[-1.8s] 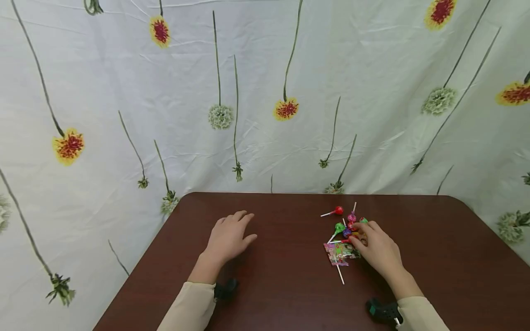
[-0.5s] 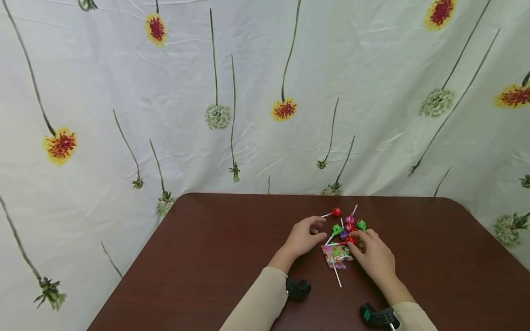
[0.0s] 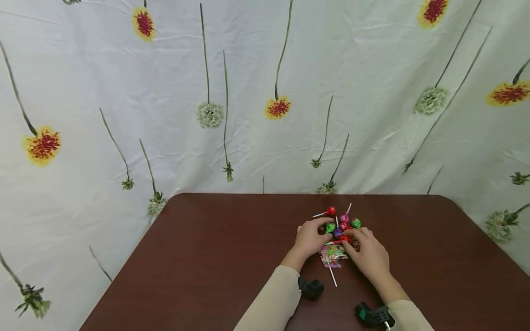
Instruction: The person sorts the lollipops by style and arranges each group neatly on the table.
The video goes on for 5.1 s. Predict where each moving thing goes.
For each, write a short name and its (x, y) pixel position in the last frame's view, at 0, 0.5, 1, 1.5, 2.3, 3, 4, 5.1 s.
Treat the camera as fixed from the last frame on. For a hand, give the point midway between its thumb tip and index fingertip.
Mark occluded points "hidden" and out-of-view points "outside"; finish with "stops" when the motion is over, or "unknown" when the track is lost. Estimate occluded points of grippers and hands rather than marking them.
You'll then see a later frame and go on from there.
green round lollipop: (330, 229) (329, 230) (319, 225) (298, 226) (256, 232) stops
red round lollipop: (343, 240) (343, 240) (343, 240) (343, 240) (343, 240) (342, 239) (311, 228) (271, 233)
left hand: (323, 227) (321, 228) (310, 222) (289, 224) (249, 225) stops
right hand: (332, 238) (332, 238) (331, 239) (331, 238) (331, 238) (332, 237) (300, 224) (259, 227)

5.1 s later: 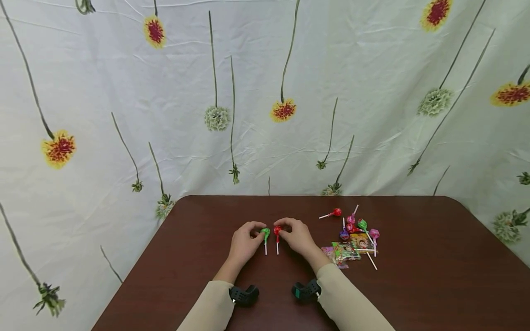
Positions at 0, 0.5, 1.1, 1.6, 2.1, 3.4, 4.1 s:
right hand: (266, 228) (263, 228) (270, 227) (284, 221) (311, 213) (331, 230) (328, 236)

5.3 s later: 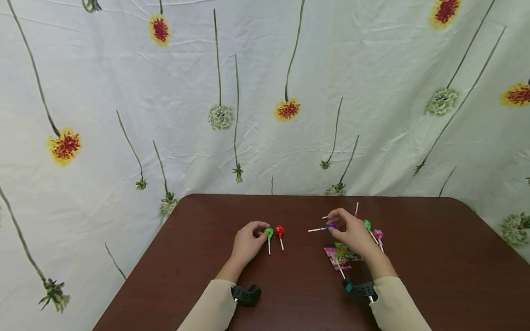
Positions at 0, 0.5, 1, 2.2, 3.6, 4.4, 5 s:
purple round lollipop: (329, 227) (315, 233) (304, 237) (290, 233) stops
right hand: (318, 224) (304, 230) (291, 232) (279, 226) (296, 214) (321, 209) (322, 214)

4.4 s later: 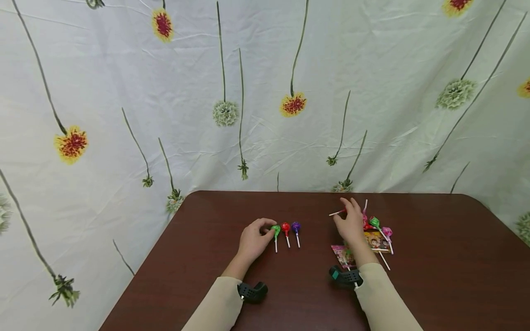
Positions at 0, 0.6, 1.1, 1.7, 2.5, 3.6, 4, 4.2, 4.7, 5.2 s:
red round lollipop: (341, 211) (340, 216) (337, 219) (329, 224) (309, 228) stops
right hand: (328, 206) (329, 211) (327, 215) (317, 218) (296, 222) (302, 212) (320, 203) (331, 201) (342, 203) (346, 212)

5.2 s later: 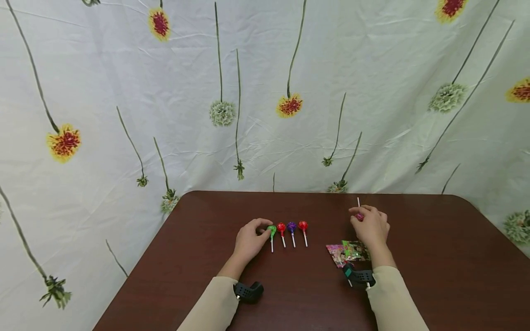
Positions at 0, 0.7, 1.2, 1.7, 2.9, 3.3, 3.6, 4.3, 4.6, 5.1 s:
pink round lollipop: (360, 215) (362, 218) (354, 210) (344, 211) (330, 216) (328, 223) (321, 225) (313, 228) stops
right hand: (341, 212) (344, 216) (335, 210) (324, 213) (320, 212) (316, 219) (310, 219) (303, 221) (304, 220) (309, 216)

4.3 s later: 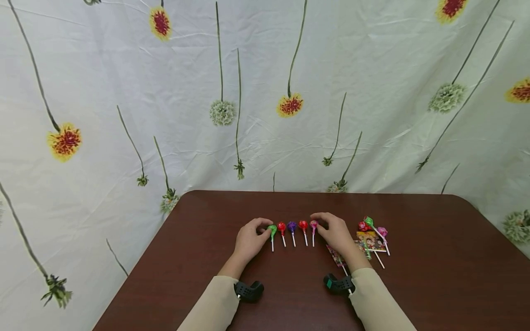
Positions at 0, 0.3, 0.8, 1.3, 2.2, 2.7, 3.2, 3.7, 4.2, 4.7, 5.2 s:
red and white round lollipop: hidden hidden hidden hidden hidden hidden (362, 225) (361, 220) (355, 216) (343, 219) (329, 223)
right hand: (303, 221) (304, 220) (309, 216) (317, 213) (341, 212) (344, 222) (345, 225) (345, 218) (340, 212) (327, 215) (317, 218)

